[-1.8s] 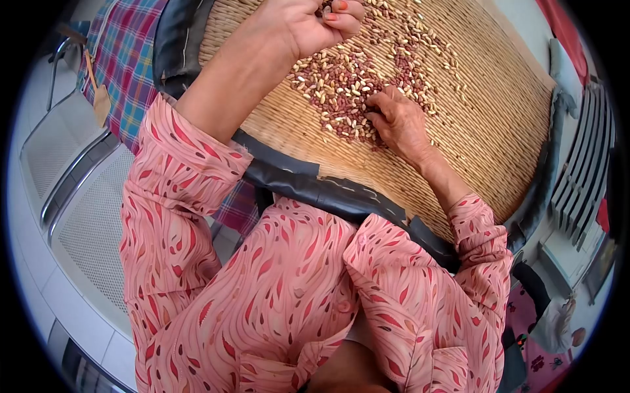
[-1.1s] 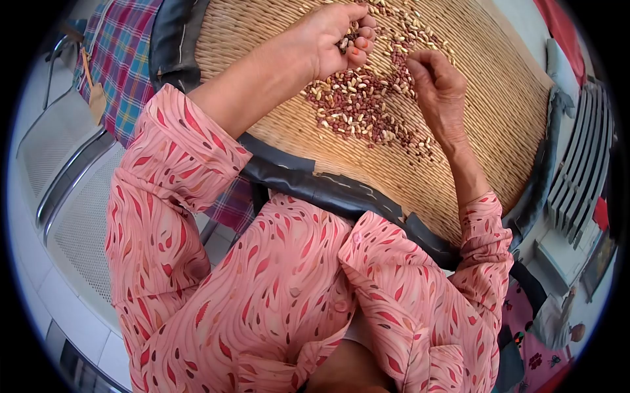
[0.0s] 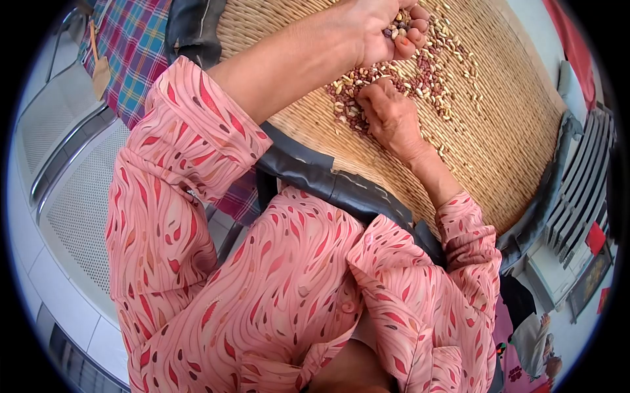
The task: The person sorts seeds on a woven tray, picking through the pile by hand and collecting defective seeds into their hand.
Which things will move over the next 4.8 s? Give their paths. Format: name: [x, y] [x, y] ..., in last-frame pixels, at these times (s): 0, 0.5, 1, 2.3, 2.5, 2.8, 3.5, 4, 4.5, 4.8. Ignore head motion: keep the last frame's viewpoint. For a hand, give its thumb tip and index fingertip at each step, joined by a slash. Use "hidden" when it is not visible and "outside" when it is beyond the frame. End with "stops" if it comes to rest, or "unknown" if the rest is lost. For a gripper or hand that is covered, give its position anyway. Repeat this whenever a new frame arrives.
handful of dark, discolored seeds: [398, 25] [376, 53] [346, 15] [365, 21] [355, 20] [358, 19] [357, 21] [360, 19] outside outside
left hand: [412, 2]/[414, 17] [390, 23]/[400, 40] outside outside/[381, 2] outside/[380, 1] outside/[378, 0] outside/[378, 2] outside/[379, 3] outside outside
right hand: [366, 102]/[366, 98] [454, 48]/[461, 54] [361, 97]/[376, 96] [341, 130]/[344, 119] [338, 126]/[344, 114] [337, 125]/[345, 114] [334, 116]/[345, 111] [334, 120]/[344, 112] [401, 80]/[397, 76] [384, 79]/[385, 64]

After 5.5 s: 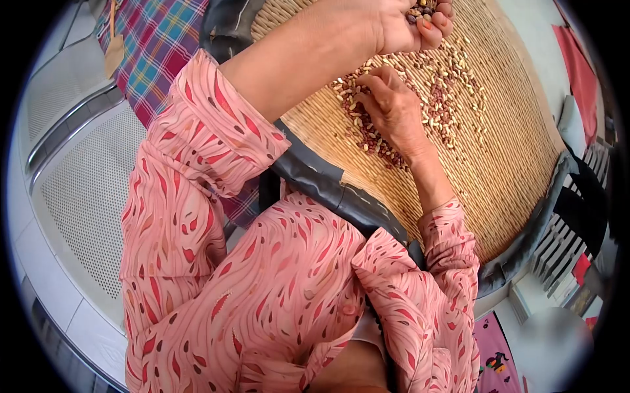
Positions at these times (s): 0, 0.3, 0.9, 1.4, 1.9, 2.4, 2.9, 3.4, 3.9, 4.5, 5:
handful of dark, discolored seeds: [421, 10] [423, 11] [422, 11] [419, 7] [423, 7] [404, 9] [412, 24] outside outside outside outside
pile of red and cream seeds: [408, 106] [408, 106] [408, 106] [408, 106] [408, 106] [408, 106] [408, 106] [388, 98] [387, 92] [392, 102] [403, 101]
left hand: outside outside/[437, 2] outside/[440, 0] outside outside outside outside/[436, 9] outside outside outside outside
right hand: [363, 95]/[361, 83] [370, 122]/[369, 117] [396, 85]/[396, 81] [407, 86]/[404, 82] [405, 89]/[405, 86] [449, 71]/[451, 74] [499, 63]/[498, 52] [426, 71]/[448, 49] [331, 132]/[326, 111] [433, 104]/[429, 94] [463, 92]/[463, 84]

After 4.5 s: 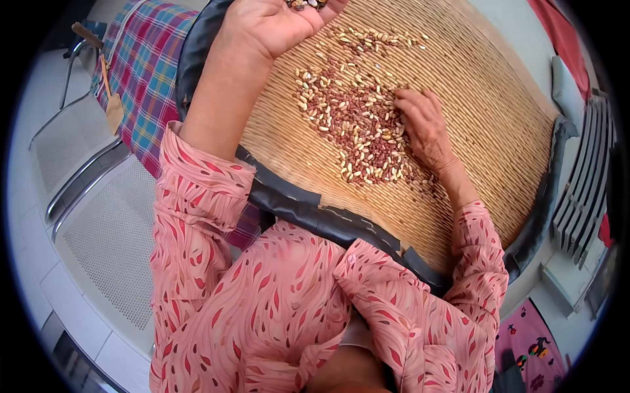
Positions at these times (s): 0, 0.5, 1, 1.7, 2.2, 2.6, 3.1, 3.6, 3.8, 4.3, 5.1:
handful of dark, discolored seeds: [306, 3] outside outside outside outside [312, 1] [343, 20] [333, 7] [331, 4] [335, 22] outside
pile of red and cream seeds: [359, 122] [367, 119] [356, 107] [349, 116] [325, 118] stops
left hand: outside outside outside outside outside outside outside/[353, 1] outside outside outside/[345, 4] outside
right hand: [404, 112]/[397, 103] [432, 91]/[429, 83] [401, 68]/[400, 56] [372, 37]/[370, 29] [344, 87]/[342, 85] [345, 84]/[342, 84] [387, 2]/outside [358, 66]/[362, 66] [365, 67]/[365, 68] [379, 0]/outside [364, 47]/[365, 48]

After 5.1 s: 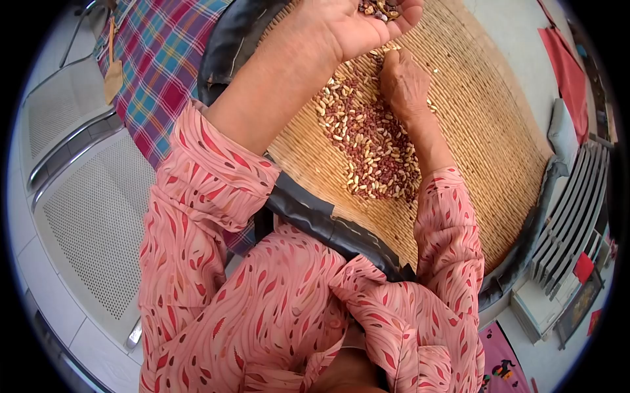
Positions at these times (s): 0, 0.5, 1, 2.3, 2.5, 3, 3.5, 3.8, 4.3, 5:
handful of dark, discolored seeds: [379, 9] [376, 21] [374, 11] [383, 13] [380, 8] [374, 18] [369, 13] [374, 13] [375, 8] [380, 22]
left hand: outside outside/[385, 6] outside outside outside outside outside outside outside [382, 3]/[393, 8]
right hand: [392, 64]/[393, 65] [426, 39]/[421, 35] [439, 65]/[454, 49] [353, 60]/[359, 61] [345, 59]/[352, 47] [404, 47]/[401, 47] [413, 40]/[410, 43] [375, 59]/[377, 60] [374, 63]/[373, 61] [422, 28]/[420, 29]

